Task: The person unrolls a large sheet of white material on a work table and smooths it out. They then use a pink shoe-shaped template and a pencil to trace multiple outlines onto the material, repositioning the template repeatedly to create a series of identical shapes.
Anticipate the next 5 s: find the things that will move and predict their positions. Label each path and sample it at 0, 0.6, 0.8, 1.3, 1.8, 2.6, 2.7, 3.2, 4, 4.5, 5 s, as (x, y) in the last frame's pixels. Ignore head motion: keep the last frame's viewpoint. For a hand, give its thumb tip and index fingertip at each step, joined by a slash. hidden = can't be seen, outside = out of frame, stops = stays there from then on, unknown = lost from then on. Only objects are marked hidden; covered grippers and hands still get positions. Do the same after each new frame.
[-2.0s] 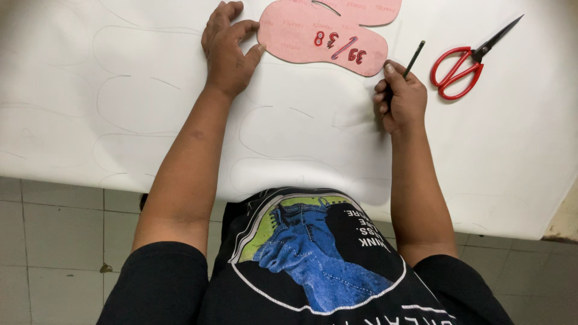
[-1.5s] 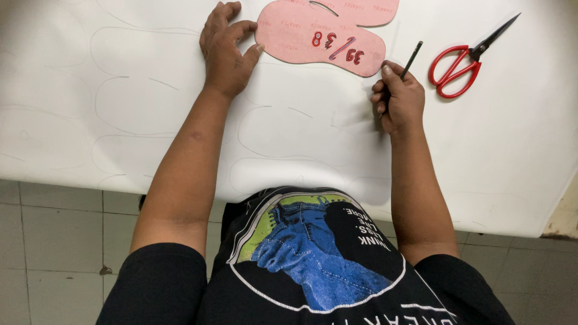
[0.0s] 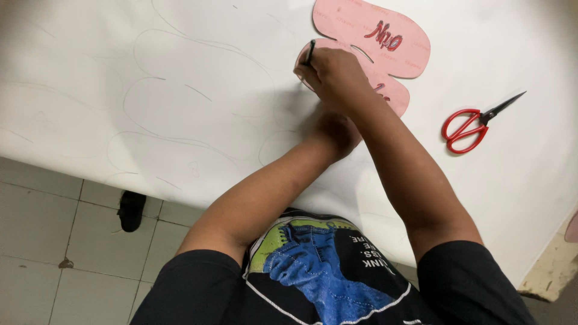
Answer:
pink double-sole template marked 39/38: (368, 51) (368, 51) (368, 51) (368, 51) (368, 51) (368, 51) (368, 51) (368, 51) (369, 57) (351, 61) (344, 117)
dark pencil: (309, 56) (343, 8) (321, 7) (456, 31) (417, 81) (339, 106) (329, 105) (394, 60) (433, 68) (414, 81) (403, 114)
left hand: (368, 122)/(375, 97) (363, 140)/(362, 95) (361, 141)/(359, 96) (357, 142)/(356, 103) (353, 142)/(352, 102) (357, 46)/(354, 84) (351, 46)/(349, 84) (350, 94)/(353, 93) (347, 89)/(351, 81) (316, 63)/(308, 55) (305, 115)/(311, 109)
right hand: (301, 70)/(307, 70) (332, 20)/(342, 25) outside/(330, 7) (439, 31)/(436, 31) (402, 79)/(402, 78) (326, 104)/(329, 99) (316, 103)/(319, 97) (380, 54)/(376, 53) (414, 71)/(406, 77) (402, 89)/(400, 85) (392, 120)/(391, 124)

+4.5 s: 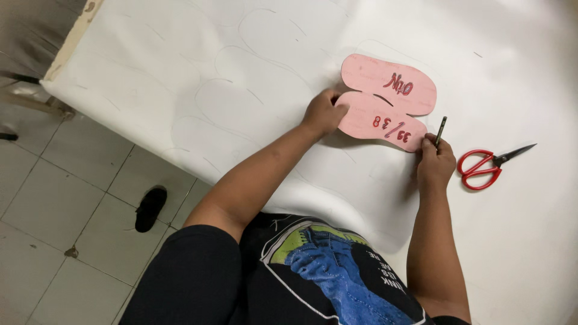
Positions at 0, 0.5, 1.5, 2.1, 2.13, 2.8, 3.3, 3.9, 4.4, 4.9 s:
pink double-sole template marked 39/38: (386, 102) (376, 147) (386, 176) (358, 178) (355, 173) (320, 163) (318, 168) (436, 212) (437, 214) (434, 217)
dark pencil: (440, 135) (428, 163) (419, 200) (405, 183) (403, 177) (437, 106) (393, 146) (470, 244) (461, 231) (457, 233)
red-handled scissors: (493, 163) (493, 163) (493, 163) (493, 163) (493, 163) (442, 118) (347, 98) hidden hidden hidden
left hand: (350, 105)/(342, 99) (333, 149)/(339, 146) outside (312, 152)/(300, 139) (308, 152)/(299, 139) (278, 155)/(265, 150) (264, 154)/(264, 158) (353, 193)/(358, 169) (358, 196)/(366, 173) (354, 197)/(362, 175)
right hand: (428, 140)/(426, 136) (416, 168)/(415, 172) (406, 205)/(414, 202) (395, 188)/(392, 179) (395, 183)/(394, 174) (420, 115)/(442, 110) (379, 148)/(384, 148) (445, 240)/(449, 239) (437, 231)/(447, 229) (432, 232)/(443, 231)

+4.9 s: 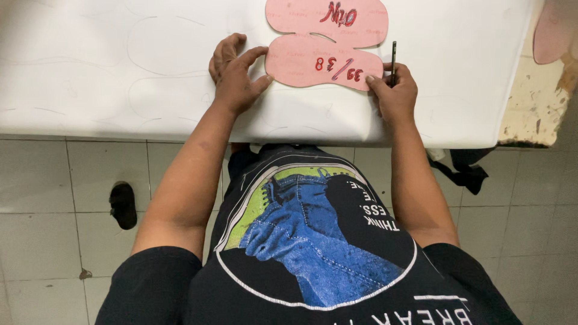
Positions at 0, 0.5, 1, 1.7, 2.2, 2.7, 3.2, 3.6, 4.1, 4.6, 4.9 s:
pink double-sole template marked 39/38: (326, 41) (330, 41) (331, 40) (333, 43) (334, 46) (342, 43) stops
dark pencil: (393, 64) (391, 63) (390, 63) (391, 64) (390, 64) (381, 49) (322, 72) (291, 60) (306, 11) outside (426, 32)
left hand: (272, 81)/(267, 53) (274, 81)/(271, 56) (275, 79)/(261, 49) (276, 80)/(274, 57) (276, 81)/(275, 60) (340, 105)/(339, 78) (346, 127)/(346, 107) (353, 114)/(356, 90) (347, 115)/(354, 79) (344, 120)/(350, 90) (340, 117)/(350, 87)
right hand: (369, 77)/(380, 71) (372, 77)/(383, 70) (373, 76)/(385, 72) (374, 77)/(385, 76) (375, 78)/(387, 75) (367, 63)/(379, 64) (308, 84)/(312, 84) (285, 72)/(295, 73) (300, 23)/(308, 25) outside (411, 30)/(411, 33)

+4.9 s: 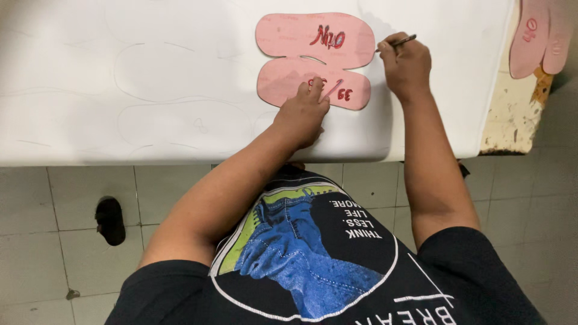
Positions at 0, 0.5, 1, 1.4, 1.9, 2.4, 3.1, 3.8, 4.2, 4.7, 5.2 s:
pink double-sole template marked 39/38: (315, 60) (315, 60) (315, 60) (315, 60) (315, 60) (317, 59) (327, 31) outside outside outside outside
dark pencil: (397, 43) (395, 84) (329, 104) (353, 96) (333, 55) (370, 49) (405, 45) outside outside outside outside
left hand: (317, 130)/(326, 100) (317, 118)/(323, 104) (318, 71)/(323, 82) (313, 89)/(319, 82) (307, 109)/(313, 89) (307, 106)/(312, 85) (298, 90)/(295, 62) (264, 10)/outside (264, 9)/outside (268, 8)/outside (270, 7)/outside
right hand: (383, 42)/(384, 44) (379, 82)/(378, 82) (313, 108)/(317, 104) (328, 94)/(328, 93) (318, 55)/(316, 54) (357, 60)/(358, 67) (378, 59)/(384, 54) (371, 6)/(382, 1) (372, 8)/(381, 2) (375, 7)/(384, 2) (374, 5)/(387, 3)

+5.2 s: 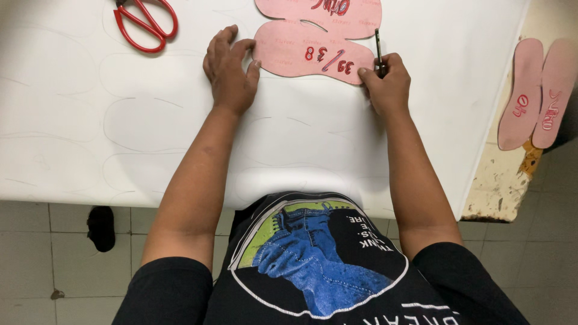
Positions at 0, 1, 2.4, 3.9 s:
dark pencil: (378, 51) (301, 58) outside (333, 71)
left hand: (257, 64)/(257, 50) (340, 98)/(339, 76) (342, 110)/(336, 71) (327, 29)/(331, 58)
right hand: (362, 69)/(375, 67) (289, 71)/(294, 70) outside (315, 75)/(314, 71)

